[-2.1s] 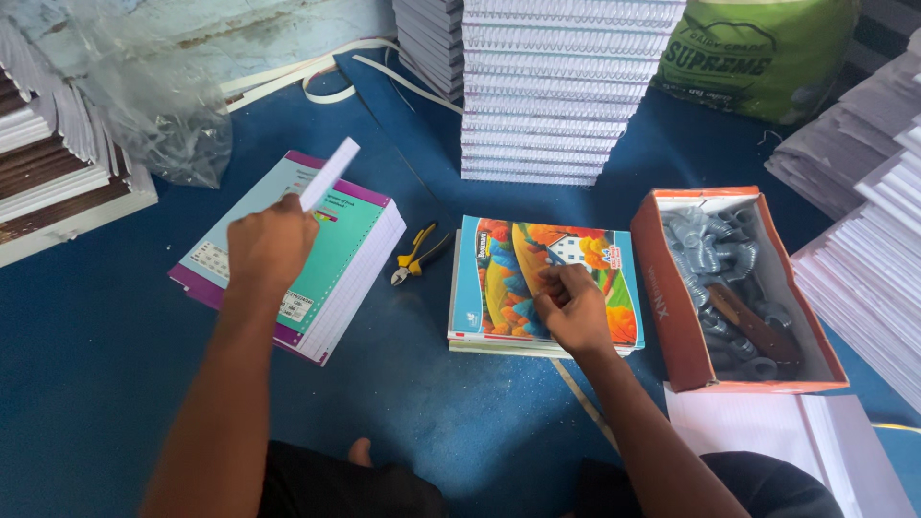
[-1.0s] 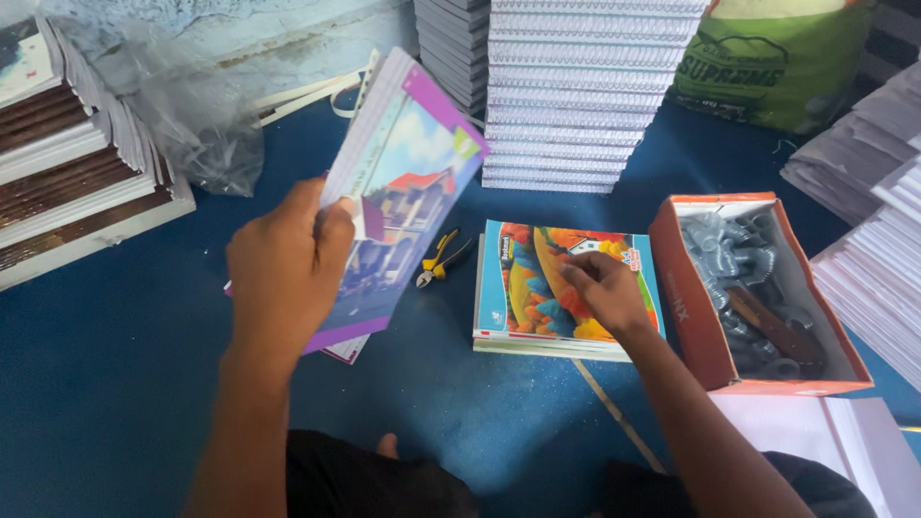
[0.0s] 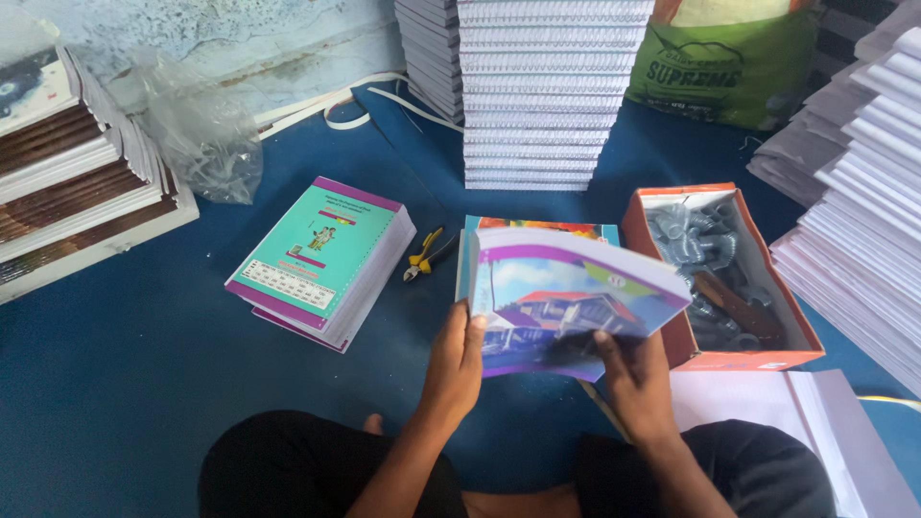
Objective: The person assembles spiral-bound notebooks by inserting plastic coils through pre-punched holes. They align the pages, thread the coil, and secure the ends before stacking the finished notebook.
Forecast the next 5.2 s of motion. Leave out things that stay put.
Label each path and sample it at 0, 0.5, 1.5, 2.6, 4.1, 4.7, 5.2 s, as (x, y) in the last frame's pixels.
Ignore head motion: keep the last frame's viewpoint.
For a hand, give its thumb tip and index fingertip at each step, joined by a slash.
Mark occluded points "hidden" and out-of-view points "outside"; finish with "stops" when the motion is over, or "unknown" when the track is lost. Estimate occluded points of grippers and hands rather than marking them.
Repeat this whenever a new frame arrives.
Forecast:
purple punched notebook with house picture cover: (568, 302) (577, 336) (581, 331) stops
left hand: (480, 317)/(483, 301) (497, 345)/(488, 312) (512, 339)/(490, 300) (520, 334)/(504, 308) stops
right hand: (599, 336)/(609, 309) (610, 358)/(619, 330) (625, 342)/(635, 312) (617, 343)/(633, 312) (623, 339)/(626, 313) (619, 337)/(626, 311) (608, 341)/(620, 315)

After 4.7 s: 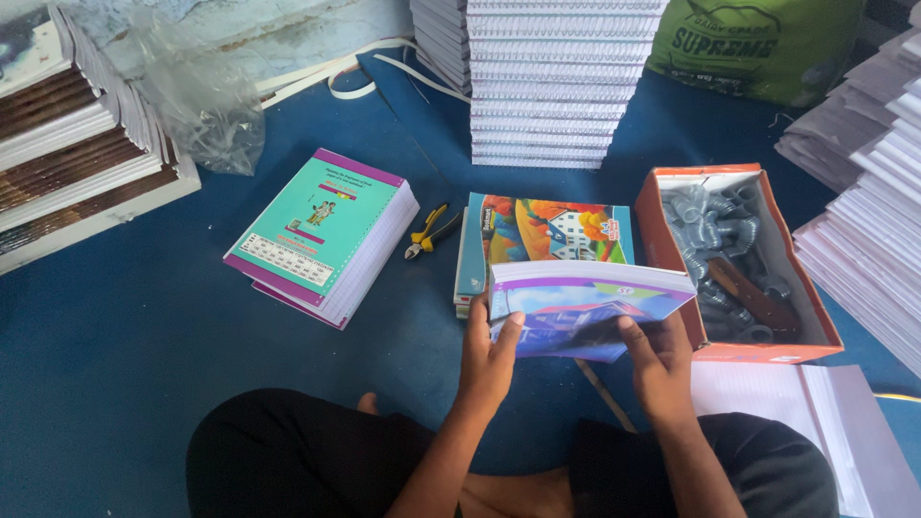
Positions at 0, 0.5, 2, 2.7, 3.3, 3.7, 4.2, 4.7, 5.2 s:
purple punched notebook with house picture cover: (586, 308) (587, 309) (586, 308) (585, 308) (585, 308) (535, 280) (511, 258) (521, 267) (556, 272)
left hand: (517, 315)/(507, 292) (517, 314)/(507, 290) (519, 316)/(507, 292) (523, 324)/(507, 297) (527, 322)/(517, 296) (488, 299)/(479, 272) (449, 287)/(453, 268) (457, 286)/(462, 270) (422, 278)/(442, 260)
right hand: (626, 322)/(635, 295) (614, 325)/(629, 299) (623, 325)/(632, 297) (621, 325)/(635, 294) (618, 320)/(628, 291) (619, 307)/(617, 299) (672, 323)/(625, 282) (604, 315)/(603, 295) (652, 283)/(640, 268)

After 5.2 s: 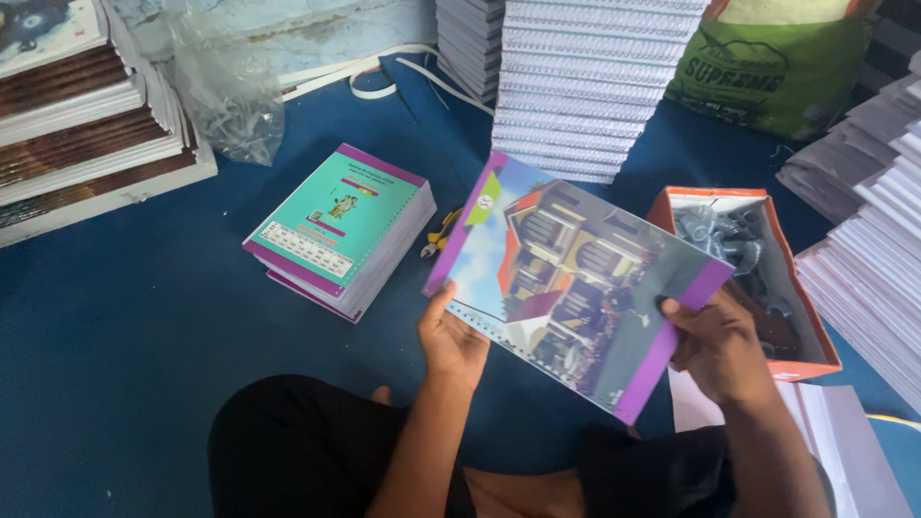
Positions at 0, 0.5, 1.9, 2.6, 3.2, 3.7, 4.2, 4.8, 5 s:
purple punched notebook with house picture cover: (578, 283) (585, 332) (582, 326) (581, 330) (584, 327) (583, 328) (581, 325) (584, 316) (585, 304)
left hand: (447, 282)/(465, 265) (495, 307)/(497, 308) (502, 321)/(485, 286) (495, 322)/(492, 299) (494, 326)/(488, 301) (498, 328)/(489, 301) (497, 327)/(484, 298) (507, 300)/(495, 275) (510, 286)/(498, 261)
right hand: (671, 299)/(658, 285) (683, 320)/(664, 300) (653, 350)/(658, 316) (652, 351)/(643, 333) (654, 358)/(651, 338) (645, 355)/(642, 337) (633, 354)/(635, 331) (657, 339)/(661, 288) (662, 321)/(664, 270)

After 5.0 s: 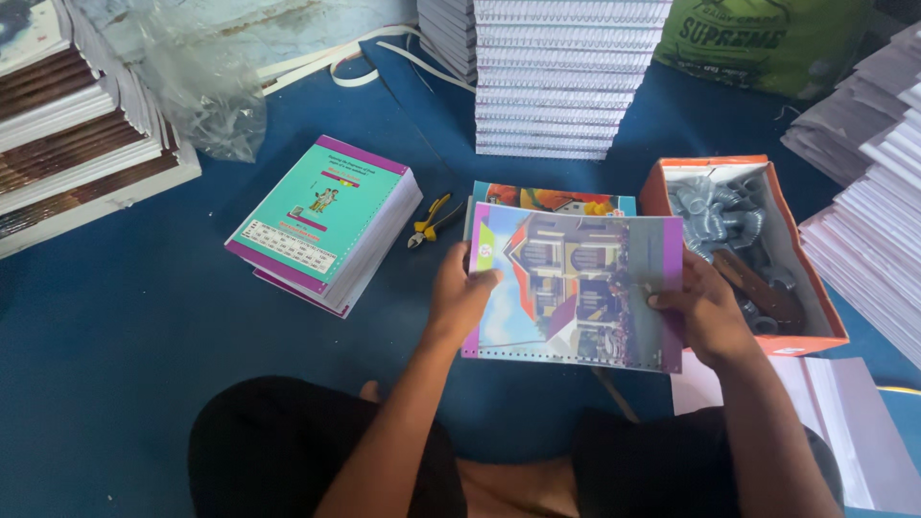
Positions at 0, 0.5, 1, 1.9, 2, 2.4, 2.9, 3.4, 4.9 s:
purple punched notebook with house picture cover: (574, 288) (562, 249) (560, 251) (553, 247) (554, 248) stops
left hand: (499, 272)/(486, 247) (495, 234)/(489, 218) (490, 237)/(479, 227) (490, 237)/(482, 225) (490, 234)/(480, 221) (473, 221)/(477, 211) (519, 258)/(525, 245) (526, 346)/(528, 329) (527, 325)/(529, 310)
right hand: (656, 301)/(658, 248) (639, 253)/(638, 227) (631, 257)/(640, 236) (625, 250)/(623, 239) (629, 250)/(625, 238) (683, 270)/(692, 256) (713, 312)/(722, 298) (700, 324)/(701, 307) (760, 314)/(760, 290)

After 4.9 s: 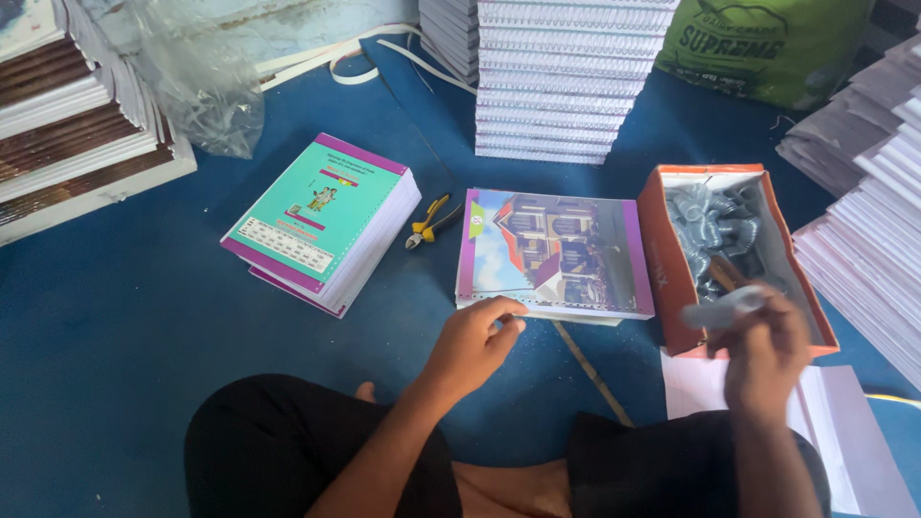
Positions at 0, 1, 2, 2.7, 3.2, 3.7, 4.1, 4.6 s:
clear plastic spiral coil: (722, 308) (534, 342) (553, 334) (554, 323) (549, 319) (539, 302) (533, 291) (562, 267)
left hand: (521, 324)/(523, 310) (545, 351)/(545, 323) (506, 333)/(519, 335) (539, 328)/(522, 328) (503, 329)/(511, 328) (486, 315)/(491, 310) (453, 271)/(451, 289) (372, 263)/(378, 270)
right hand: (749, 316)/(749, 294) (562, 368)/(555, 353) (639, 327)/(628, 333) (593, 318)/(587, 321) (641, 294)/(633, 297) (624, 296)/(619, 305) (639, 279)/(638, 289) (782, 272)/(783, 280)

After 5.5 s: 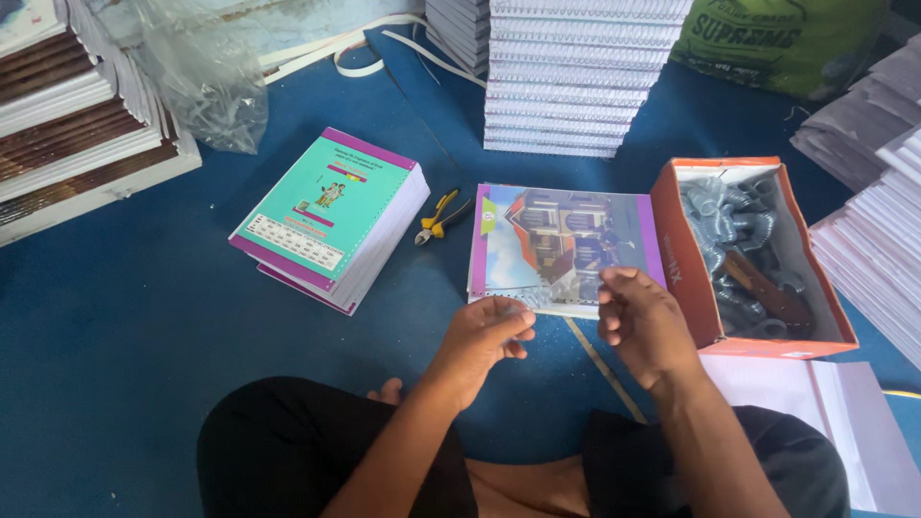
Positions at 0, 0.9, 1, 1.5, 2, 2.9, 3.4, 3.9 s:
clear plastic spiral coil: (554, 295) (546, 306) (548, 303) (557, 308) (583, 300) (563, 276) (538, 238) (519, 244)
left hand: (526, 315)/(527, 317) (541, 325)/(546, 321) (541, 324)/(547, 320) (544, 332)/(551, 318) (521, 309)/(517, 302) (439, 262)/(445, 274) (318, 251)/(323, 255) (272, 262)/(271, 260)
right hand: (613, 274)/(610, 278) (560, 332)/(554, 320) (561, 330)/(558, 314) (579, 319)/(570, 320) (674, 267)/(665, 271) (693, 260)/(678, 262) (780, 230)/(774, 233) (769, 234)/(762, 237)

